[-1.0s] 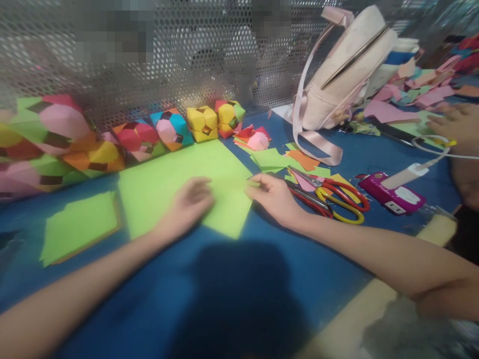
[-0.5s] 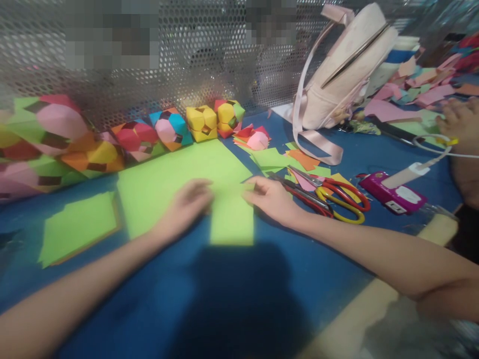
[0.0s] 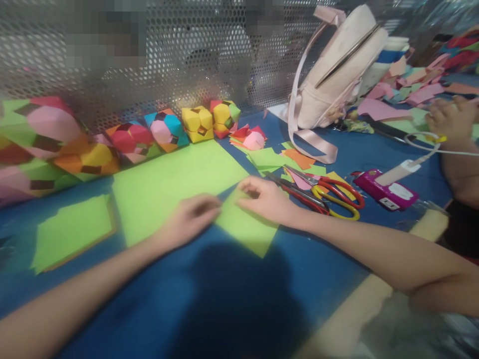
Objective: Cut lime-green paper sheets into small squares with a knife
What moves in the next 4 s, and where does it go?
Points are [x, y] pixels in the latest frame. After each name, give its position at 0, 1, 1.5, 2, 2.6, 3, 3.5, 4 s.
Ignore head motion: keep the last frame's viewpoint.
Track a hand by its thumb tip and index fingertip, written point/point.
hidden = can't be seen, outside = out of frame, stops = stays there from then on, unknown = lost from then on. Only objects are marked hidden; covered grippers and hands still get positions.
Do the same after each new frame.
small lime-green paper sheet: [249, 221] [238, 230] stops
left hand: [218, 210]/[221, 208] [218, 218]/[225, 220] [217, 221]/[222, 227] [215, 223]/[219, 230] stops
right hand: [236, 201]/[238, 195] [241, 227]/[245, 234] [248, 233]/[255, 243] [251, 233]/[257, 246] [252, 233]/[260, 247] [254, 237]/[264, 251] [255, 243]/[261, 251] [256, 243]/[261, 252]

